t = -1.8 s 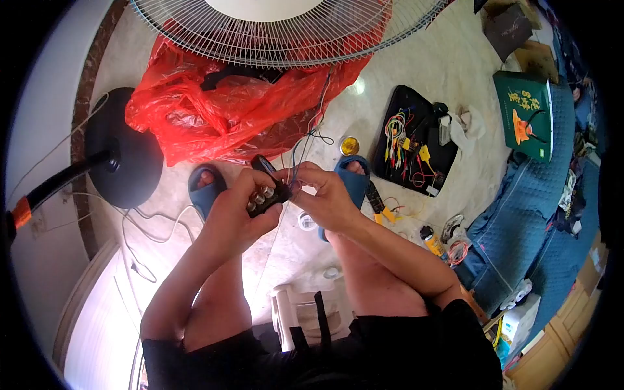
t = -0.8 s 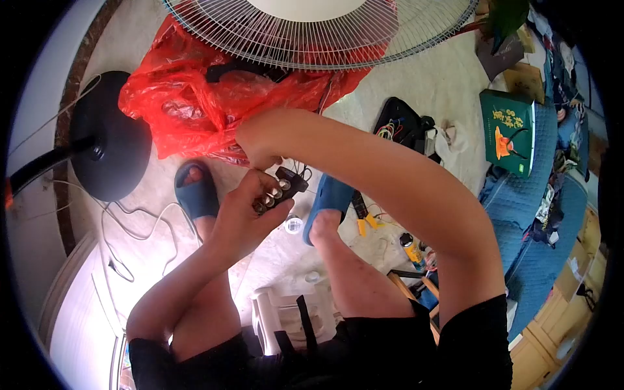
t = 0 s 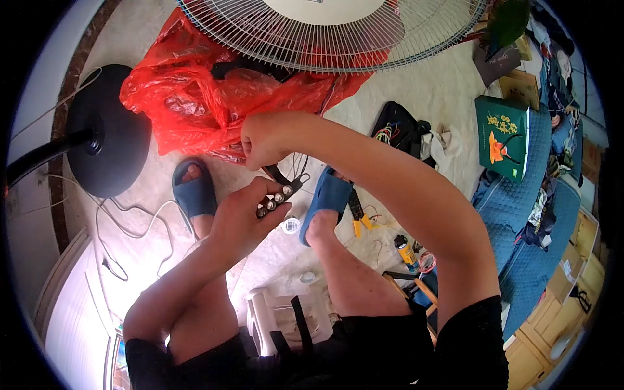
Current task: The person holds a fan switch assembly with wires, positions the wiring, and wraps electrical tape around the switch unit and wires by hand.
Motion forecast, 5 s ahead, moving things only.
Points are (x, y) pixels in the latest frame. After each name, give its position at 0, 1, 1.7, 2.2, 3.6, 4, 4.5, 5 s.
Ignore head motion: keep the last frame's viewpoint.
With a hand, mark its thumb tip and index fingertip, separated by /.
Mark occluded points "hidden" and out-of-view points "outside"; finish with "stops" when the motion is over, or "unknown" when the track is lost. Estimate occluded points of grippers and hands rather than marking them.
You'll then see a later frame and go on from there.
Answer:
black fan switch assembly with silver buttons and wires: (280, 197) (258, 198) (253, 192) (248, 184) (262, 182) (263, 179) (265, 190) (272, 190)
roll of black electrical tape: (276, 174) (274, 155) (291, 189) (287, 203) (298, 188) (293, 184) (306, 188) (312, 186)
left hand: (285, 209)/(275, 191) (266, 200)/(262, 186) (261, 195)/(263, 168) (254, 190)/(259, 162) (267, 193)/(266, 176) (272, 179)/(272, 175) (273, 176)/(275, 175) (279, 179)/(279, 175)
right hand: (259, 166)/(262, 159) (273, 170)/(264, 139) (292, 206)/(281, 164) (288, 209)/(276, 187) (283, 191)/(282, 185) (286, 186)/(285, 174) (289, 190)/(294, 180) (295, 188)/(294, 183)

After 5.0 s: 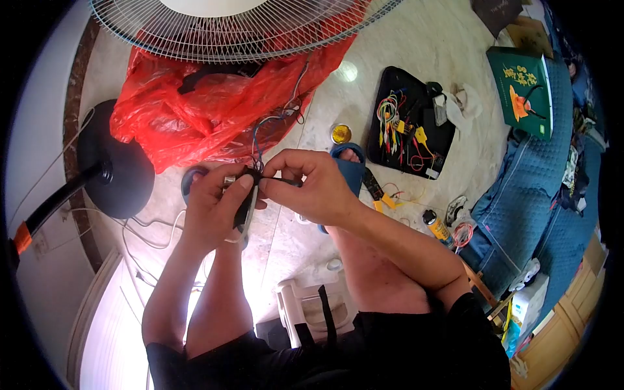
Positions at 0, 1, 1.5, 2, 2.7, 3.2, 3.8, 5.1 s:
black fan switch assembly with silver buttons and wires: (246, 193) (244, 183) (245, 180) (246, 178) (229, 191) (243, 199) (245, 199) (271, 173)
left hand: (249, 181)/(254, 175) (259, 188)/(257, 185) (259, 185)/(258, 183) (260, 182)/(256, 174) (223, 152)/(238, 165) (234, 145)/(255, 163) (225, 137)/(255, 143) (249, 193)/(270, 208)
right hand: (267, 187)/(269, 181) (273, 189)/(273, 182) (272, 190)/(274, 182) (276, 189)/(278, 185) (268, 195)/(280, 193) (261, 193)/(272, 181) (262, 177)/(268, 178) (282, 148)/(290, 158)

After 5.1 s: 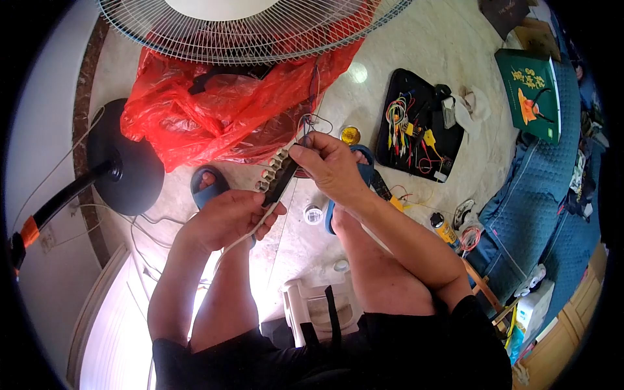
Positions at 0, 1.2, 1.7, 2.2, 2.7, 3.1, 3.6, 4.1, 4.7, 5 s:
black fan switch assembly with silver buttons and wires: (280, 174) (287, 168) (287, 166) (289, 166) (288, 167) (272, 147) (271, 146) stops
roll of black electrical tape: hidden hidden hidden hidden hidden (306, 173) (295, 189) (290, 182) (295, 180) (295, 179)
left hand: (257, 193)/(278, 208) (266, 193)/(256, 173) (269, 195)/(262, 179) (270, 196)/(263, 180) (270, 201)/(263, 184) (257, 182)/(258, 180) (255, 176)/(261, 174) (254, 178)/(264, 178) (259, 179)/(266, 173) (262, 181)/(267, 173)
right hand: (291, 150)/(298, 159) (298, 153)/(295, 165) (297, 146)/(293, 162) (299, 145)/(295, 162) (297, 146)/(294, 163) (303, 152)/(299, 162) (285, 176)/(282, 171) (275, 177)/(269, 170) (276, 179)/(271, 168) (273, 177)/(275, 162)

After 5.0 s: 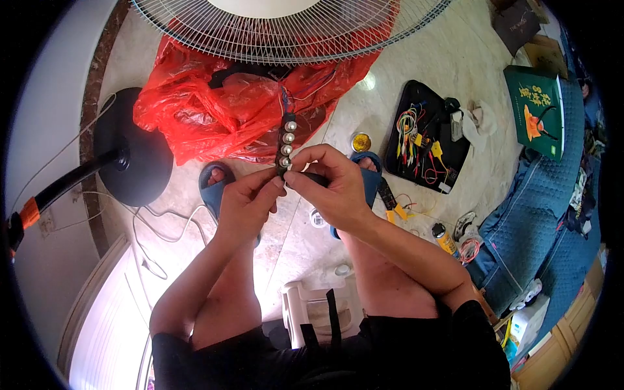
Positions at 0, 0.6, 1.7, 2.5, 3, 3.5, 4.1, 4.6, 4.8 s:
black fan switch assembly with silver buttons and wires: (288, 143) (291, 145) (288, 145) (286, 146) (269, 143) (268, 146) (265, 146) (270, 147) (261, 144)
roll of black electrical tape: (314, 180) (315, 181) (313, 179) (309, 178) (296, 178) (298, 178) (300, 179) stops
left hand: (280, 180)/(283, 173) (284, 182)/(287, 174) (274, 174)/(284, 188) (268, 173)/(275, 190) (253, 169)/(261, 188) (246, 168)/(259, 184) (242, 164)/(262, 177) (242, 162)/(263, 186) (238, 162)/(260, 185)
right hand: (293, 177)/(295, 163) (292, 176)/(300, 165) (291, 175)/(299, 166) (285, 177)/(288, 167) (279, 177)/(285, 174) (276, 181)/(268, 170) (274, 183)/(265, 172) (279, 182)/(270, 173) (281, 180)/(275, 170)

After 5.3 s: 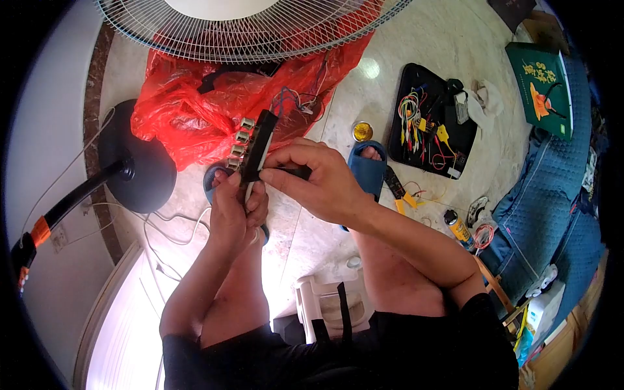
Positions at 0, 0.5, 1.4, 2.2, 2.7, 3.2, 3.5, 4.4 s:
black fan switch assembly with silver buttons and wires: (253, 145) (267, 150) (290, 175) (311, 189) (270, 196) (268, 130) (263, 141) (259, 143)
roll of black electrical tape: (296, 173) (302, 173) (270, 180) (251, 174) (239, 169) (219, 182) (228, 189) (257, 205)
left hand: (228, 166)/(257, 191) (240, 168)/(268, 193) (267, 206)/(281, 213) (292, 216)/(289, 218) (275, 202)/(273, 196) (261, 186)/(260, 177) (255, 187)/(253, 173) (240, 181)/(232, 152)
right hand: (271, 178)/(270, 168) (276, 181)/(271, 172) (291, 195)/(284, 163) (287, 192)/(291, 174) (250, 180)/(232, 160) (242, 194)/(209, 172) (263, 201)/(217, 174) (278, 225)/(251, 195)

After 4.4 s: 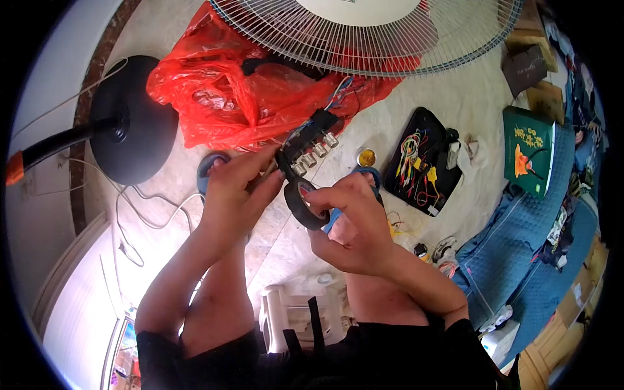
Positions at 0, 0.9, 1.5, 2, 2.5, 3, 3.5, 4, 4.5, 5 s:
black fan switch assembly with silver buttons and wires: (309, 144) (327, 162) (324, 159) (326, 160) (317, 152) (319, 151) (327, 160) (319, 157) (325, 164) (325, 178)
roll of black electrical tape: (306, 204) (340, 203) (340, 197) (345, 195) (341, 193) (342, 191) (348, 191) (323, 181) (310, 176) (300, 172)
left hand: (277, 176)/(278, 144) (292, 196)/(297, 161) (295, 190)/(302, 165) (296, 190)/(306, 176) (291, 175)/(303, 185) (290, 173)/(296, 198) (293, 176)/(302, 199) (277, 168)/(301, 189) (287, 182)/(303, 202) (307, 202)/(301, 198)
right hand: (316, 228)/(310, 193) (323, 203)/(338, 205) (318, 196)/(320, 192) (321, 192)/(322, 187) (321, 189)/(328, 173) (318, 189)/(326, 168) (319, 190)/(323, 177) (320, 191)/(316, 167) (315, 196)/(314, 171) (340, 170)/(340, 148)

